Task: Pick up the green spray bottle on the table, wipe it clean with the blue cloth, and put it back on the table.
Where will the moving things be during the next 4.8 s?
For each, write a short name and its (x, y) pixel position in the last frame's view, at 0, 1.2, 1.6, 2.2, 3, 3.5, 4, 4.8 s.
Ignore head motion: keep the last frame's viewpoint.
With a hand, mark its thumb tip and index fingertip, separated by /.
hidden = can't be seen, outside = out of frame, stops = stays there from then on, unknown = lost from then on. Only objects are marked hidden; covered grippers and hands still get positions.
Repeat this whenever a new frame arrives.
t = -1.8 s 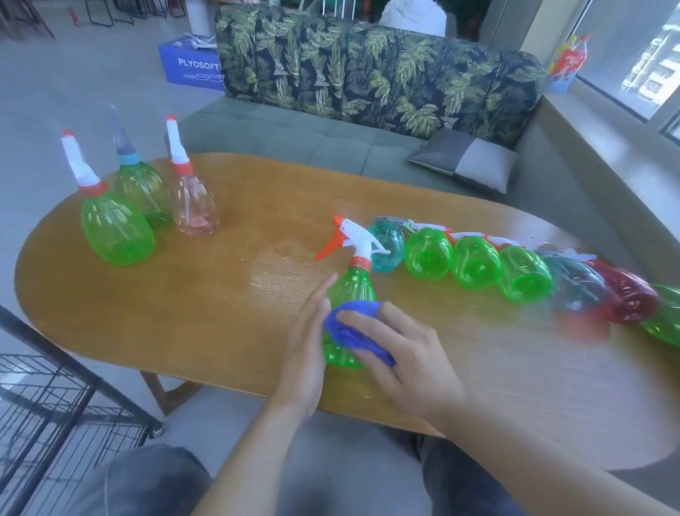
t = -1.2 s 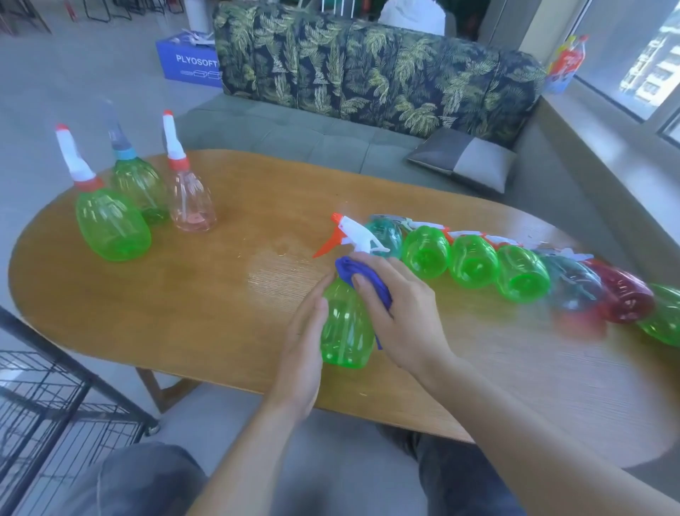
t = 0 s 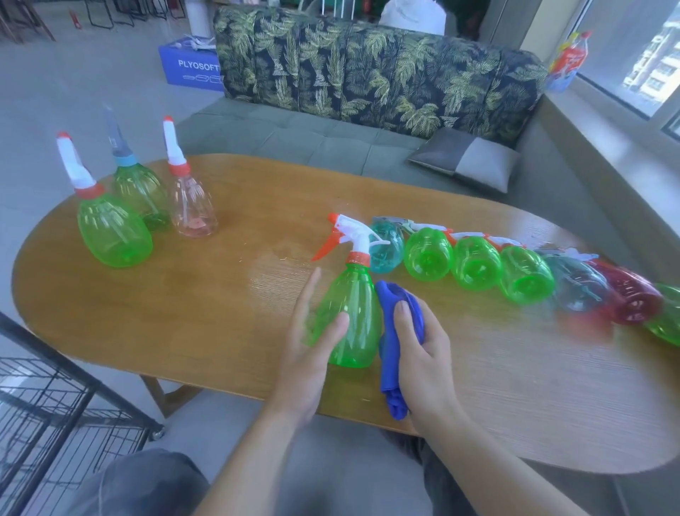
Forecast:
green spray bottle: (348, 309) (355, 316) (352, 312) (349, 322) (348, 309) (355, 315) (346, 322) (347, 322)
blue cloth: (395, 338) (384, 285) (353, 342) (368, 304) (397, 342) (395, 335) (367, 314) (369, 308)
left hand: (355, 314)/(326, 265) (332, 303)/(344, 276) (325, 301)/(341, 280) (324, 302)/(345, 279) (348, 311)/(335, 273) (354, 311)/(348, 275) (330, 301)/(341, 274) (327, 301)/(341, 276)
right hand: (400, 302)/(384, 291) (381, 272)/(368, 253) (348, 354)/(337, 325) (362, 303)/(351, 280) (400, 320)/(389, 299) (398, 313)/(389, 290) (363, 309)/(354, 285) (364, 303)/(355, 279)

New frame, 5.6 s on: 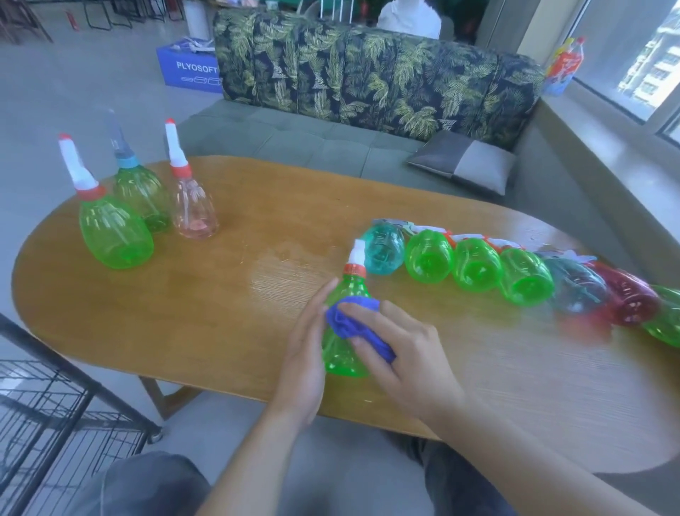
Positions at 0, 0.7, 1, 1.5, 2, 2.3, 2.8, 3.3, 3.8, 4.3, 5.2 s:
blue cloth: (358, 326) (406, 353) (403, 354) (398, 343) (369, 308) (358, 371) (365, 314) (388, 301) (352, 360) (401, 337) (388, 282)
left hand: (327, 305)/(340, 278) (375, 331)/(343, 274) (355, 320)/(330, 269) (344, 307)/(339, 273) (336, 307)/(342, 278) (335, 307)/(345, 278) (334, 304)/(344, 280) (340, 308)/(352, 283) (328, 305)/(340, 280) (368, 336)/(345, 277) (348, 313)/(345, 278)
right hand: (355, 328)/(345, 302) (406, 323)/(394, 304) (404, 325)/(394, 304) (394, 324)/(387, 299) (364, 307)/(352, 282) (360, 384)/(340, 355) (361, 318)/(350, 294) (383, 290)/(370, 269) (347, 372)/(332, 343) (399, 322)/(390, 298) (386, 275)/(380, 252)

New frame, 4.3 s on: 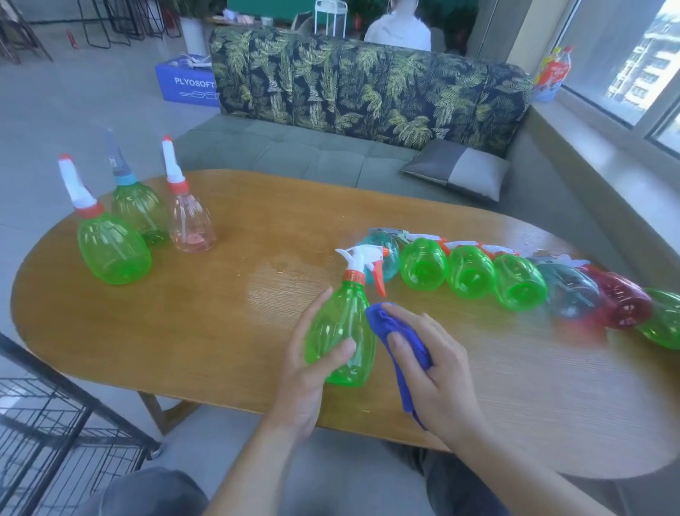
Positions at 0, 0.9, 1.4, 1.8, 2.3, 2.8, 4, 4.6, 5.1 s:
blue cloth: (397, 346) (383, 291) (344, 380) (366, 298) (364, 328) (349, 341) (382, 326) (371, 305) (359, 369)
left hand: (364, 345)/(341, 287) (344, 323)/(341, 288) (326, 317)/(333, 289) (335, 315)/(340, 288) (328, 311)/(337, 288) (325, 312)/(337, 291) (328, 325)/(337, 290) (346, 325)/(347, 290) (329, 321)/(337, 287)
right hand: (394, 330)/(385, 307) (380, 285)/(374, 262) (345, 389)/(332, 361) (361, 291)/(354, 273) (368, 324)/(358, 299) (349, 349)/(340, 326) (373, 307)/(363, 285) (369, 301)/(364, 276) (360, 380)/(343, 350)

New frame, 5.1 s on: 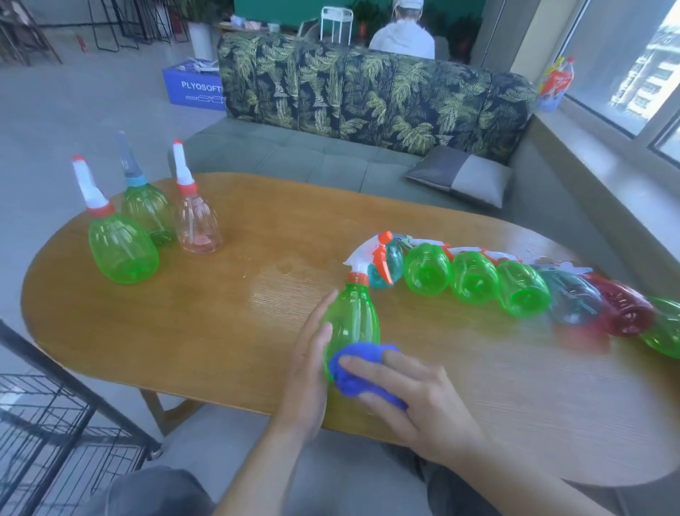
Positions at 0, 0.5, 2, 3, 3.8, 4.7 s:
blue cloth: (363, 370) (350, 371) (374, 305) (360, 321) (355, 331) (395, 351)
left hand: (334, 323)/(342, 289) (321, 320)/(332, 290) (340, 316)/(342, 289) (327, 313)/(337, 289) (332, 315)/(341, 291) (340, 319)/(341, 285)
right hand: (364, 381)/(348, 351) (344, 377)/(333, 346) (370, 300)/(364, 273) (361, 326)/(350, 297) (359, 339)/(345, 313) (394, 339)/(382, 312)

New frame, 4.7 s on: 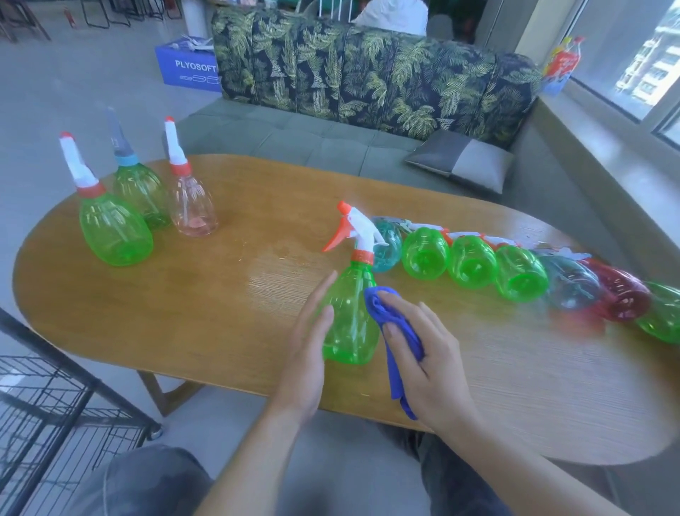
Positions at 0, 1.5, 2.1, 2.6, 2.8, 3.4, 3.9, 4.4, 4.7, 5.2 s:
blue cloth: (392, 334) (350, 359) (370, 292) (391, 274) (386, 253) (390, 249) (382, 258) (372, 252) (377, 252) (371, 241)
left hand: (336, 302)/(338, 268) (322, 293)/(331, 275) (337, 302)/(332, 271) (364, 315)/(334, 274) (365, 323)/(338, 276) (367, 323)/(339, 275) (370, 323)/(342, 275) (368, 326)/(343, 275) (369, 328)/(343, 278) (373, 332)/(345, 280)
right hand: (391, 322)/(379, 295) (350, 368)/(334, 340) (372, 291)/(362, 265) (394, 276)/(385, 254) (386, 257)/(379, 235) (387, 241)/(380, 224) (376, 246)/(371, 233) (380, 236)/(363, 223) (368, 250)/(366, 229) (362, 234)/(356, 217)

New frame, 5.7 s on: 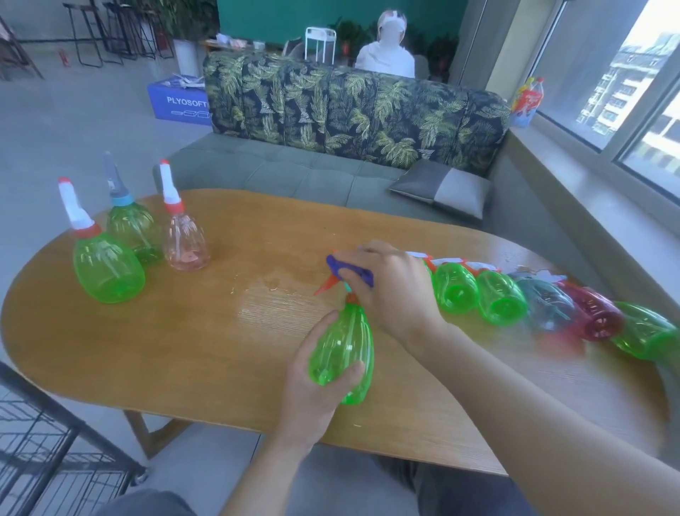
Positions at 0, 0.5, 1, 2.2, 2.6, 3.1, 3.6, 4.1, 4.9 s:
green spray bottle: (343, 345) (339, 344) (339, 344) (344, 348) (343, 348) (328, 331) (332, 332) (334, 329) (326, 330)
blue cloth: (351, 271) (357, 277) (380, 279) (356, 258) (373, 262) (374, 367) (377, 371) (378, 372) (373, 374)
left hand: (364, 366)/(341, 318) (358, 362)/(331, 314) (356, 365)/(334, 315) (365, 367)/(341, 316) (364, 367)/(340, 317) (329, 338)/(307, 307) (319, 336)/(312, 314) (328, 335)/(315, 304) (338, 338)/(314, 302)
right hand: (342, 269)/(334, 255) (345, 271)/(335, 256) (360, 259)/(350, 253) (348, 257)/(336, 243) (358, 247)/(346, 236) (371, 341)/(365, 327) (372, 340)/(370, 326) (371, 342)/(371, 327) (364, 347)/(364, 325)

